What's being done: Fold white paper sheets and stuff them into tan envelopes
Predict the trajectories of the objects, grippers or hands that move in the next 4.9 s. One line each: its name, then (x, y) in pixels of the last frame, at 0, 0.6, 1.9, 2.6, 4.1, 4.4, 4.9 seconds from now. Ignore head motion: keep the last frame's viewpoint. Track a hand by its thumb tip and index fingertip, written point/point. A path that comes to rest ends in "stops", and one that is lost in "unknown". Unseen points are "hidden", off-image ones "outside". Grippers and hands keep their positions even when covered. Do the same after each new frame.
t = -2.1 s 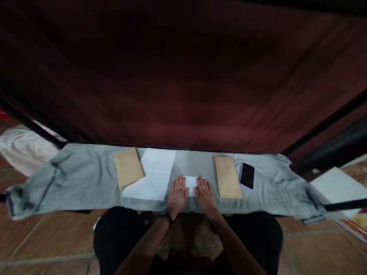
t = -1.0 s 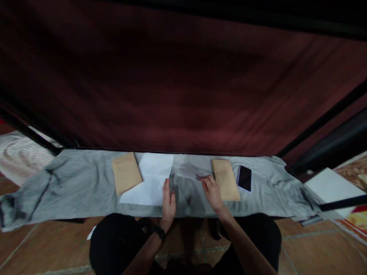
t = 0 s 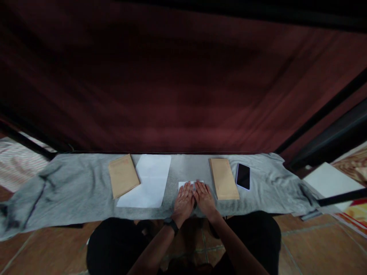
folded white paper: (192, 189) (192, 189) (192, 189) (192, 189) (189, 192) (186, 179) (183, 186)
left hand: (191, 197)/(193, 186) (185, 195)/(183, 183) (189, 195)/(187, 184) (188, 196)/(182, 184) (182, 187)/(184, 185) (179, 185)/(177, 186) (178, 182)/(181, 181)
right hand: (196, 193)/(194, 184) (198, 193)/(201, 183) (198, 196)/(200, 185) (198, 196)/(201, 186) (199, 194)/(202, 184) (201, 190)/(209, 182) (197, 190)/(194, 190)

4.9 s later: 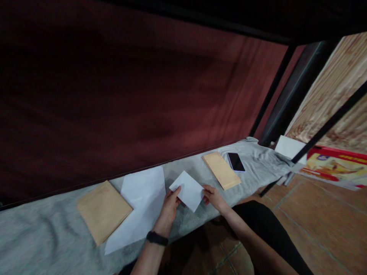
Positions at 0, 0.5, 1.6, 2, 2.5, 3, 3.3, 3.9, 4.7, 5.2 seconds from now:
folded white paper: (187, 191) (189, 187) (192, 190) (192, 190) (192, 190) (192, 190) (190, 191) (192, 188) (194, 189) (194, 191)
left hand: (181, 187)/(182, 187) (184, 191)/(183, 192) (186, 191)/(185, 183) (189, 196)/(189, 185) (186, 196)/(182, 185) (181, 197)/(178, 187) (178, 190)/(175, 180) (178, 186)/(181, 184) (188, 198)/(191, 188) (189, 196)/(185, 185)
right hand: (202, 190)/(199, 191) (203, 188)/(203, 181) (195, 196)/(194, 186) (191, 191)/(188, 184) (198, 190)/(198, 180) (201, 190)/(202, 180) (202, 189)/(200, 180) (199, 177)/(194, 178) (199, 190)/(193, 186) (197, 189)/(195, 179)

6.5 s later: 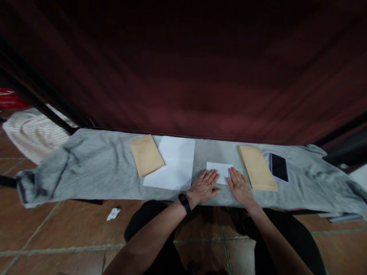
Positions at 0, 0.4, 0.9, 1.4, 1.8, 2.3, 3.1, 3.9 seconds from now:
tan envelope: (147, 155) (147, 155) (145, 154) (154, 150) (162, 146) (195, 149) (188, 155) (184, 152)
left hand: (220, 192)/(219, 177) (210, 181)/(209, 167) (151, 162)/(136, 157) unknown
right hand: (228, 180)/(230, 170) (222, 181)/(222, 170) (221, 183)/(218, 172) (221, 184)/(216, 175) (218, 179)/(219, 169) (214, 164)/(211, 164) (203, 169)/(200, 168) (198, 168)/(197, 168)

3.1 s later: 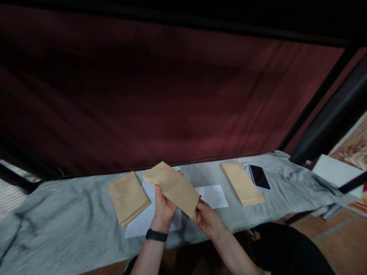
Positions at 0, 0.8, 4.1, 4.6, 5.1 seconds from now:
tan envelope: (173, 188) (168, 185) (207, 214) (206, 213) (199, 209)
left hand: (158, 184)/(172, 173) (153, 186)/(165, 169) (206, 223)/(223, 209) (203, 219)/(218, 202) (197, 219)/(211, 199)

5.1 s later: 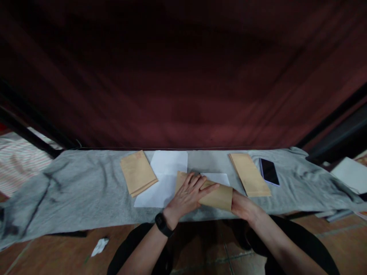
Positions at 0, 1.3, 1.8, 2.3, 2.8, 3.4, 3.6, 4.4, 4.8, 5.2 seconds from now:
folded white paper: (216, 180) (215, 182) (222, 172) (218, 180) (213, 177) (210, 176) (212, 175) (220, 174) hidden hidden
tan envelope: (204, 192) (177, 183) (178, 180) (181, 179) (188, 177) (190, 177) (191, 177) (195, 173) (215, 164) (212, 167)
left hand: (201, 201)/(217, 184) (180, 194)/(186, 170) (181, 191)/(186, 167) (182, 188)/(187, 166) (189, 189)/(191, 165) (191, 189)/(194, 165) (192, 189)/(194, 165) (197, 186)/(195, 163) (211, 181)/(210, 182) (212, 184)/(208, 185)
right hand: (219, 189)/(215, 192) (227, 185)/(230, 185) (233, 179)/(231, 180) (230, 182)/(230, 185) (217, 179)/(216, 183) (212, 180)/(208, 180) (215, 181)/(211, 179) (217, 178)/(217, 178) (218, 181)/(219, 182) (221, 186)/(221, 186)

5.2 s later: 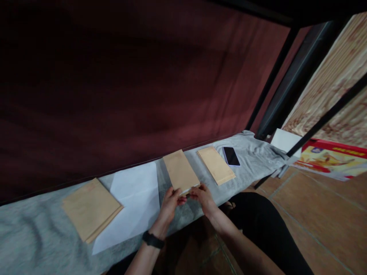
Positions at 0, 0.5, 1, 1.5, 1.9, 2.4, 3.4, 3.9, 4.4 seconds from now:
tan envelope: (181, 172) (181, 178) stops
left hand: (184, 189)/(181, 191) (182, 194)/(178, 195) (181, 184)/(182, 175) (186, 170)/(186, 163) (184, 199)/(184, 185) (178, 203)/(182, 192) (177, 204)/(185, 199) (181, 203)/(185, 201) (178, 190)/(181, 183)
right hand: (192, 187)/(193, 187) (194, 192)/(188, 182) (190, 195)/(186, 185) (187, 195)/(185, 185) (191, 196)/(187, 187) (193, 198)/(189, 190) (190, 198)/(185, 190) (191, 197)/(183, 192) (193, 197)/(185, 191)

